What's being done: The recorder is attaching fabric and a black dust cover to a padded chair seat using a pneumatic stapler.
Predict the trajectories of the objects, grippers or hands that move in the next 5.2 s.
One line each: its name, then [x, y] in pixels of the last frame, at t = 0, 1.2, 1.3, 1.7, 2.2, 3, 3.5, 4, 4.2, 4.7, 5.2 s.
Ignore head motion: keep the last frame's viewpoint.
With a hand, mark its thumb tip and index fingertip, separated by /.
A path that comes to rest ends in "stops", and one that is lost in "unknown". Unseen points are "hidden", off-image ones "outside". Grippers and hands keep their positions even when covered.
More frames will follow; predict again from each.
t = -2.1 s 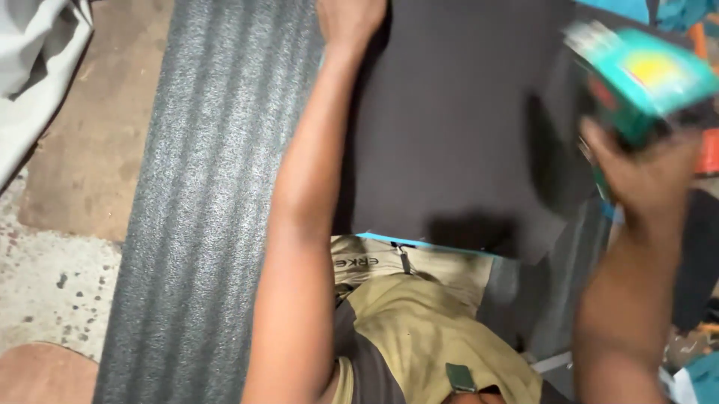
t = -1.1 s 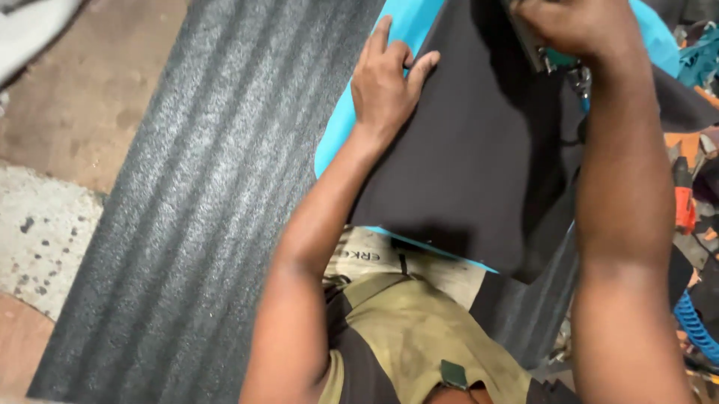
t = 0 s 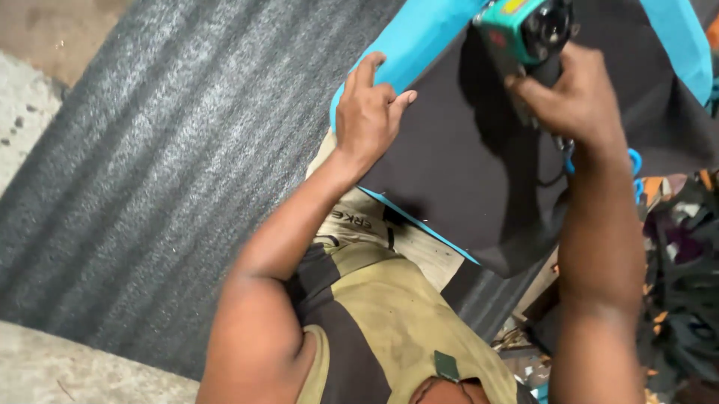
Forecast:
teal pneumatic stapler: [526, 39] [493, 99] [496, 104] [505, 115] [498, 123] [499, 118] [499, 117] [471, 74] [467, 76] [472, 84] [431, 129]
turquoise padded chair seat: [522, 101] [503, 92] [506, 93] [505, 94] [518, 96] [532, 100] [524, 98] [508, 92] [504, 96] [500, 99] [509, 104]
black dust cover fabric: [528, 129] [522, 105] [530, 106] [538, 96] [539, 107] [547, 111] [545, 109] [529, 101] [525, 104] [527, 109] [524, 121]
left hand: [415, 99]/[391, 107] [392, 108]/[374, 115] [398, 104]/[381, 102] [436, 72]/[426, 60] [417, 54]/[411, 50] [433, 66]/[418, 51] [418, 58]/[396, 71] [420, 68]/[395, 46] [419, 66]/[394, 48] [382, 122]/[367, 131] [387, 115]/[370, 136]
right hand: [514, 80]/[523, 57] [482, 135]/[492, 126] [485, 137]/[496, 129] [493, 147]/[501, 138] [488, 156]/[499, 144] [488, 152]/[499, 135] [489, 150]/[498, 130] [472, 114]/[480, 97] [467, 111]/[476, 96] [462, 125]/[474, 115] [429, 161]/[432, 142]

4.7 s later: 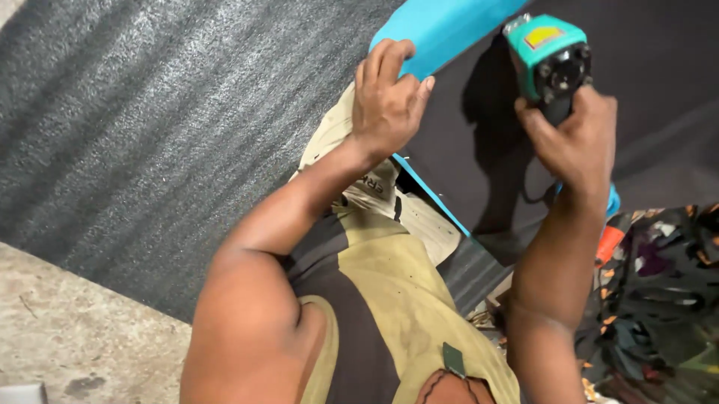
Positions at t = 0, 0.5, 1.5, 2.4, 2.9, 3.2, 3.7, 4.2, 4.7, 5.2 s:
teal pneumatic stapler: [547, 61] [490, 103] [489, 102] [568, 212] [548, 216] [556, 217] [448, 166] [412, 153] [405, 154] [514, 222]
turquoise padded chair seat: [573, 84] [576, 91] [534, 93] [503, 80] [506, 76] [501, 81] [487, 83] [470, 83] [463, 96] [463, 96]
black dust cover fabric: [601, 101] [590, 114] [562, 116] [529, 105] [518, 97] [517, 103] [517, 98] [513, 100] [513, 100] [507, 124]
left hand: [431, 85]/[411, 92] [438, 78]/[412, 98] [404, 98]/[392, 106] [388, 98]/[381, 89] [388, 91]/[381, 93] [396, 93]/[379, 93] [403, 108]/[390, 83] [396, 119]/[390, 94] [371, 120]/[366, 99] [390, 123]/[393, 102]
right hand: [522, 106]/[538, 96] [477, 139]/[485, 118] [475, 139]/[487, 133] [533, 228]/[556, 216] [520, 231]/[533, 228] [528, 238]/[545, 228] [478, 199]/[464, 149] [446, 172]/[430, 137] [438, 176]/[436, 146] [509, 260]/[522, 236]

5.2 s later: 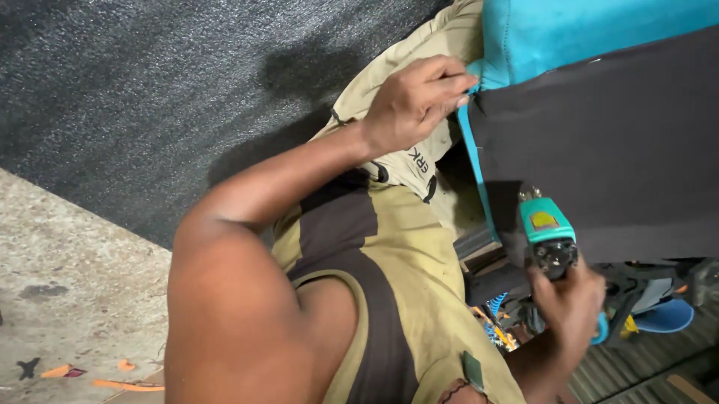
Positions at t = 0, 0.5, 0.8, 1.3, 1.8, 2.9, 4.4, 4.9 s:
teal pneumatic stapler: [547, 233] [518, 235] [515, 233] [523, 237] [512, 233] [460, 173] [461, 279] [477, 306]
turquoise padded chair seat: [618, 123] [618, 123] [618, 123] [618, 123] [618, 123] [618, 123] [666, 171] [676, 217]
black dust cover fabric: [612, 151] [599, 155] [604, 156] [610, 159] [612, 150] [597, 163] [675, 193] [664, 217]
left hand: [464, 106]/[476, 81] [468, 94]/[470, 88] [469, 87]/[463, 76] [476, 74]/[475, 70] [472, 88]/[462, 73] [457, 121]/[463, 98] [602, 175]/[671, 117] [673, 203]/[718, 184]
right hand: [530, 269]/[551, 249] [503, 262]/[515, 260] [500, 257]/[515, 254] [505, 257]/[519, 254] [502, 256]/[521, 242] [477, 221]/[493, 168] [471, 250]/[478, 248] [565, 260]/[577, 269]

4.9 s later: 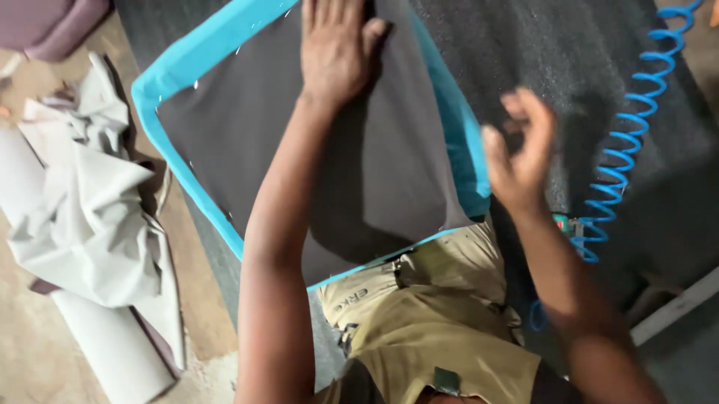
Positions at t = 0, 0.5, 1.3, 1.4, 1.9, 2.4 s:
black dust cover fabric: [326, 135] [344, 122] [361, 120] [370, 119] [365, 133] [356, 130]
left hand: [388, 26]/outside outside outside outside outside outside

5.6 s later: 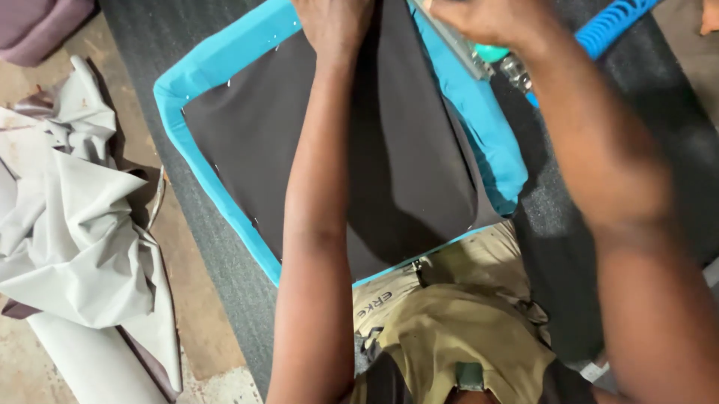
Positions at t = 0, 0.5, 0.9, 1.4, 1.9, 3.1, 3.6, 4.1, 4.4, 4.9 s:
teal pneumatic stapler: hidden hidden [572, 156] [572, 206] [572, 206] [541, 188] [498, 139] [425, 58] [448, 84] [456, 102]
turquoise padded chair seat: [337, 123] [337, 123] [337, 121] [337, 118] [354, 120] [320, 124] [298, 127] stops
black dust cover fabric: hidden hidden hidden [334, 128] [348, 134] [319, 128] [295, 132] stops

